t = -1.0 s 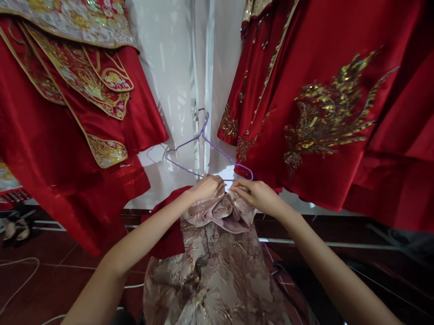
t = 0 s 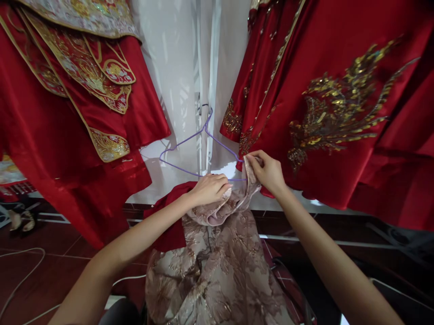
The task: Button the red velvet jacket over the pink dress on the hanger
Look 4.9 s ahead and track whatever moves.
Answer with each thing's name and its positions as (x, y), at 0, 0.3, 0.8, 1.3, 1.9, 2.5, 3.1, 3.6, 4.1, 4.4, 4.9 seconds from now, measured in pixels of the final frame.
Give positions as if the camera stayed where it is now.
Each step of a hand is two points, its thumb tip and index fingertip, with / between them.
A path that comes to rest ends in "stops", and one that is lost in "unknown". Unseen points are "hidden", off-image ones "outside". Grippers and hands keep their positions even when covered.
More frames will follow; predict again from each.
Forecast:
pink brocade dress: (217, 255) (215, 250) (216, 241) (214, 236) (211, 232) (212, 242) (214, 250) (221, 242) (211, 247) stops
red velvet jacket: (170, 226) (170, 226) (170, 226) (170, 226) (170, 226) (164, 219) (161, 182) (183, 173) (188, 177) (196, 175) (203, 176)
purple wire hanger: (205, 154) (205, 153) (210, 150) (210, 147) (210, 149) stops
left hand: (231, 185)/(226, 188) (243, 182)/(238, 184) (166, 167)/(165, 172) (164, 168)/(164, 174) (166, 156)/(167, 162) (161, 203)/(157, 200) (172, 135)/(175, 140) (191, 149)/(188, 154) (191, 154)/(185, 156) (192, 157)/(188, 155) (200, 158)/(196, 157)
right hand: (249, 158)/(249, 158) (241, 149)/(240, 150) (246, 142)/(249, 145) (248, 141)/(250, 145) (246, 142)/(248, 146) (243, 146)/(244, 150) (243, 148)/(244, 152) (235, 149)/(239, 156) (212, 166)/(217, 164) (252, 147)/(255, 139) (238, 156)/(246, 156)

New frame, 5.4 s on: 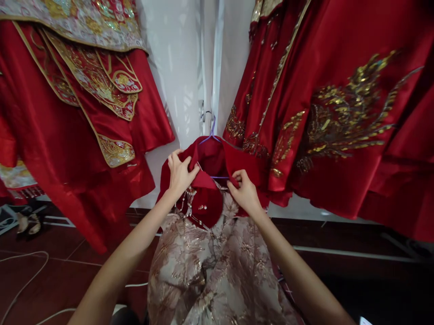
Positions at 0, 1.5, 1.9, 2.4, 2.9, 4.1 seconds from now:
left hand: (197, 166)/(193, 163) (213, 184)/(211, 186) (211, 185)/(210, 185) (212, 191)/(214, 190) (235, 214)/(237, 198) (199, 205)/(199, 199)
right hand: (231, 183)/(235, 179) (217, 180)/(215, 174) (214, 182)/(212, 174) (224, 200)/(227, 183) (260, 199)/(259, 196) (202, 208)/(203, 200)

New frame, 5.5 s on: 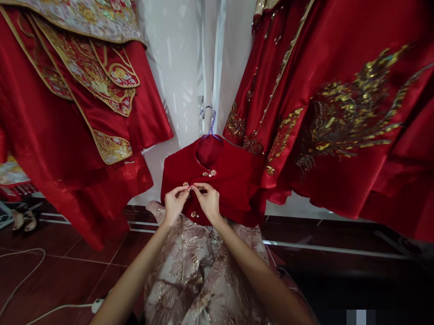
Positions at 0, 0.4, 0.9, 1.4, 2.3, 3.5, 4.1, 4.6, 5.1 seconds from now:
left hand: (190, 192)/(189, 187) (190, 207)/(190, 198) (194, 221)/(198, 221) (198, 222)/(198, 218) (202, 221)/(201, 218) (188, 221)/(192, 216) (195, 225)/(200, 221) (196, 225)/(199, 222) (199, 223)/(200, 223)
right hand: (196, 188)/(195, 186) (204, 197)/(199, 194) (210, 213)/(212, 208) (209, 218)/(210, 216) (204, 217)/(204, 216) (213, 215)/(212, 209) (208, 222)/(207, 217) (206, 221)/(206, 220) (206, 223)/(206, 222)

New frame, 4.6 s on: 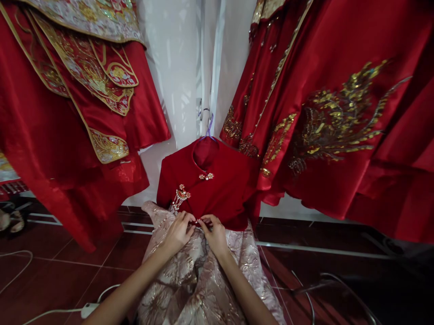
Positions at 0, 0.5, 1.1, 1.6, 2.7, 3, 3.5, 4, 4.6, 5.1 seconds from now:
red velvet jacket: (205, 187) (205, 187) (207, 187) (208, 186) (210, 190) (208, 192) (204, 182) (212, 182) (211, 168) (214, 165)
left hand: (192, 226)/(195, 223) (194, 224)/(195, 224) (184, 195)/(187, 193) (206, 194)/(205, 195) (207, 178)/(215, 180) (199, 175)/(202, 169) (181, 172)/(189, 166) (184, 173)/(191, 167) (177, 176)/(174, 153) (182, 177)/(179, 157)
right hand: (201, 222)/(202, 221) (201, 224)/(201, 223) (215, 224)/(214, 223) (218, 228)/(217, 226) (233, 220)/(229, 216) (209, 162)/(209, 156) (216, 170)/(230, 164) (224, 172)/(230, 161) (236, 171)/(244, 164) unknown

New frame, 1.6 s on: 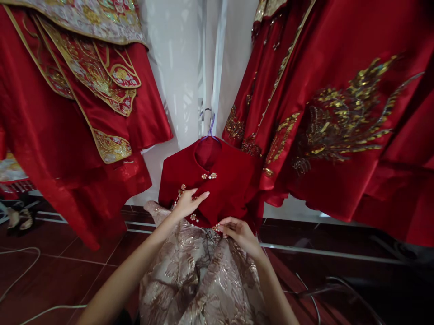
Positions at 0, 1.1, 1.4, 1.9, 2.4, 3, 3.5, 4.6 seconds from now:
pink brocade dress: (207, 266) (207, 266) (207, 266) (207, 266) (207, 266) (207, 266) (207, 266) (217, 254)
red velvet jacket: (210, 186) (211, 190) (209, 192) (205, 182) (215, 183) (211, 169) (215, 165) hidden
left hand: (208, 193)/(207, 195) (209, 177)/(217, 180) (201, 175)/(204, 169) (183, 172)/(191, 165) (186, 172)/(193, 167) (179, 176)/(176, 153) (183, 176)/(181, 157) unknown
right hand: (220, 228)/(218, 226) (234, 220)/(231, 216) (210, 162)/(211, 155) (218, 170)/(232, 164) (226, 171)/(232, 160) (238, 171)/(246, 163) unknown

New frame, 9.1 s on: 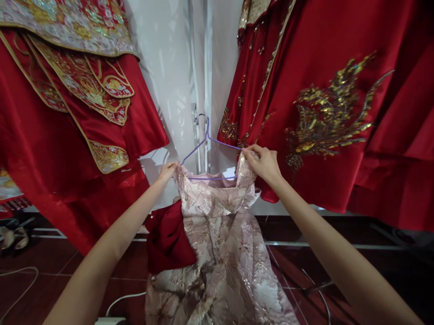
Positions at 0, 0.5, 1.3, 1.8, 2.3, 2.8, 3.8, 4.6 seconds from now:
pink brocade dress: (217, 248) (223, 255) (227, 254) (216, 251) stops
red velvet jacket: (170, 238) (173, 241) (173, 185) (192, 184) (180, 184) (196, 181) (203, 183) (210, 189)
left hand: (179, 164)/(180, 165) (162, 220)/(160, 214) (188, 138)/(188, 141) (185, 155)/(183, 158) (179, 161)/(177, 163) (189, 164)/(189, 162) (184, 169)/(184, 166) (206, 186)/(202, 184)
right hand: (245, 151)/(245, 154) (243, 153)/(243, 155) (241, 156)/(241, 159) (228, 167)/(233, 166) (214, 169)/(216, 164) (265, 159)/(263, 153) (224, 175)/(229, 169) (211, 185)/(209, 182)

